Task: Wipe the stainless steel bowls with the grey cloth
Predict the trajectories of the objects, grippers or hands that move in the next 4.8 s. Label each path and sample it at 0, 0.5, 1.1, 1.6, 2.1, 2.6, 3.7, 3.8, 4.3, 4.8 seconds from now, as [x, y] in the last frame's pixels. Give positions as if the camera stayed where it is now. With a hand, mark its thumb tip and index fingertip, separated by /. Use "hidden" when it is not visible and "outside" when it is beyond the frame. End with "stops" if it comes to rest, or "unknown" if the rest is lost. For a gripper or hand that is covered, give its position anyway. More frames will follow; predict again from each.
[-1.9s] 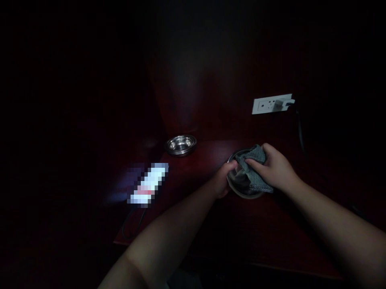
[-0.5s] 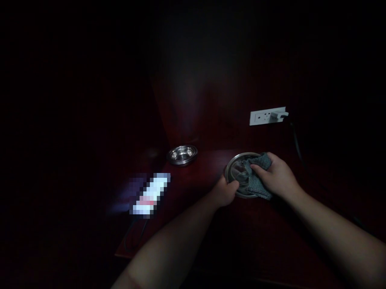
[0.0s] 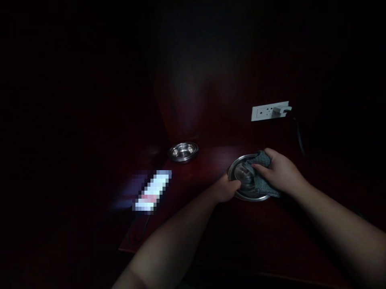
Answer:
stainless steel bowl: [249, 177] [253, 182] [248, 169] [247, 170] [245, 171] [242, 169] [240, 170] [240, 170] [242, 170] [243, 171]
grey cloth: [261, 174] [262, 177] [260, 168] [259, 170] [255, 171] [253, 169] stops
left hand: [242, 187]/[245, 181] [245, 192]/[250, 180] [249, 176]/[240, 160] [242, 181]/[242, 166] [243, 177]/[238, 162] [241, 169]/[237, 160] [239, 170]/[236, 163] [239, 170]/[238, 164] [243, 172]/[236, 159] [243, 173]/[236, 160]
right hand: [253, 164]/[263, 164] [253, 168]/[262, 166] [251, 159]/[256, 156] [251, 160]/[255, 158] [250, 161]/[255, 162] [253, 159]/[256, 162] [250, 161]/[251, 164] stops

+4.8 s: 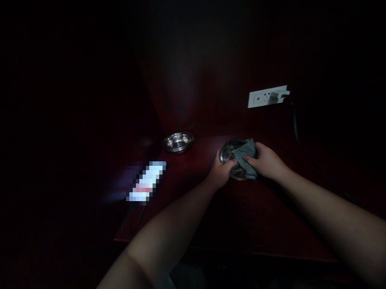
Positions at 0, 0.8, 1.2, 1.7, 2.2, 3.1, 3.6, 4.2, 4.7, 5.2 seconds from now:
grey cloth: [245, 158] [250, 157] [251, 157] [251, 156] [251, 157] [254, 159] [252, 159] [254, 159] [250, 161] [247, 162]
left hand: [237, 161]/[230, 149] [238, 160]/[235, 149] [237, 160]/[234, 150] [235, 159]/[233, 149] [234, 158]/[232, 149] [233, 152]/[236, 150] [240, 158]/[235, 147] [235, 155]/[234, 147] [242, 159]/[228, 139] [235, 156]/[226, 139]
right hand: [244, 157]/[246, 152] [247, 147]/[252, 151] [246, 149]/[255, 149] [251, 150]/[256, 147] [248, 147]/[254, 148] [248, 150]/[255, 149] [246, 149]/[252, 150] [246, 148]/[251, 148] [244, 147]/[243, 148] [247, 153]/[243, 151]

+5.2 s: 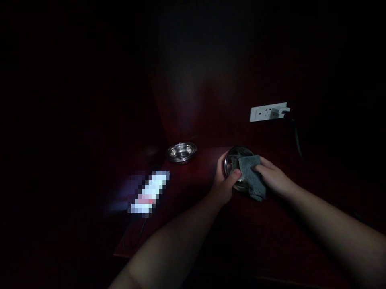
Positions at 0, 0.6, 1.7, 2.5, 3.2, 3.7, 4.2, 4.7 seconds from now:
stainless steel bowl: [241, 169] [240, 170] [243, 173] [245, 177] [248, 179] [252, 172] [246, 172] [247, 176]
grey cloth: [252, 175] [251, 170] [254, 173] [255, 173] [257, 172] [258, 168] [254, 175] [254, 176]
left hand: [240, 169]/[230, 152] [235, 165]/[232, 156] [236, 166]/[239, 161] [238, 167]/[246, 165] [240, 169]/[247, 166] [249, 180]/[245, 157] [256, 192]/[238, 156] [239, 172]/[245, 166]
right hand: [251, 166]/[247, 164] [250, 161]/[251, 161] [251, 162]/[254, 163] [252, 162]/[256, 162] [252, 163]/[256, 164] [255, 156]/[259, 157] [250, 162]/[251, 165] [250, 162]/[255, 166]

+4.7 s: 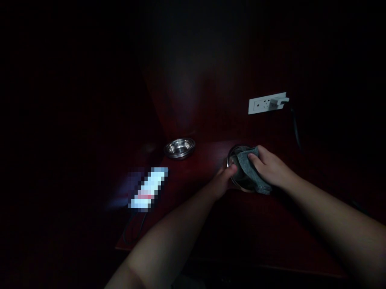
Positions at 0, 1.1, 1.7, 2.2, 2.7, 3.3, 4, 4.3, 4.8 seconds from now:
stainless steel bowl: [245, 169] [248, 178] [245, 172] [246, 171] [246, 174] stops
left hand: [236, 165]/[243, 159] [233, 164]/[253, 173] [227, 157]/[249, 163] [232, 159]/[248, 161] [233, 158]/[250, 164] [235, 159]/[252, 166] [235, 159]/[251, 166] [236, 159]/[251, 166] [231, 158]/[251, 163]

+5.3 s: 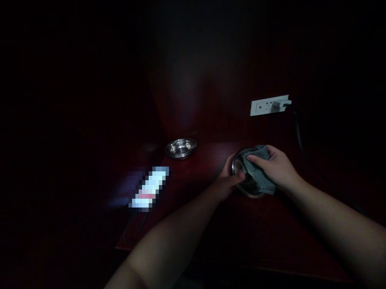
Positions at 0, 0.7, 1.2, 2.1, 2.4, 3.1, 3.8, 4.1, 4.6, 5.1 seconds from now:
stainless steel bowl: [250, 173] [249, 174] [250, 179] [246, 169] [248, 173] [245, 165] [245, 162] [247, 166] [250, 175] [248, 163]
left hand: [245, 175]/[243, 153] [242, 166]/[245, 157] [243, 168]/[248, 161] [240, 177]/[240, 162] [240, 183]/[244, 171] [241, 172]/[240, 163] [241, 170]/[234, 150] [239, 176]/[238, 155] [241, 179]/[247, 162] [247, 174]/[237, 148]
right hand: [246, 156]/[253, 154] [246, 159]/[256, 159] [246, 162]/[258, 161] [250, 156]/[263, 157] [251, 160]/[263, 159] [251, 155]/[263, 157] [252, 153]/[260, 156] [252, 154]/[265, 156] [250, 161]/[262, 160] [255, 149]/[260, 150]

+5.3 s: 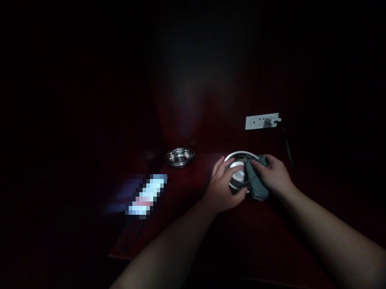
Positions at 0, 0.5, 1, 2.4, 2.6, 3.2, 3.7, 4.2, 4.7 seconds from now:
stainless steel bowl: [241, 171] [238, 169] [235, 170] [220, 168] [228, 174] [237, 178] [236, 169] [226, 167] [231, 170]
grey cloth: [257, 177] [258, 175] [247, 174] [229, 168] [230, 172] [237, 169] [247, 179] [241, 180] [235, 168]
left hand: [246, 191]/[243, 167] [245, 190]/[248, 185] [239, 178]/[241, 187] [205, 161]/[221, 158] [212, 163]/[227, 163] [235, 172]/[247, 179] [241, 180]/[252, 177] [242, 178]/[247, 167] [241, 178]/[249, 173]
right hand: [250, 161]/[254, 163] [251, 158]/[252, 161] [248, 161]/[242, 161] [231, 187]/[218, 172] [230, 189]/[216, 174] [245, 171]/[232, 161] [247, 163]/[233, 167] [240, 172]/[232, 162] [237, 176]/[230, 159]

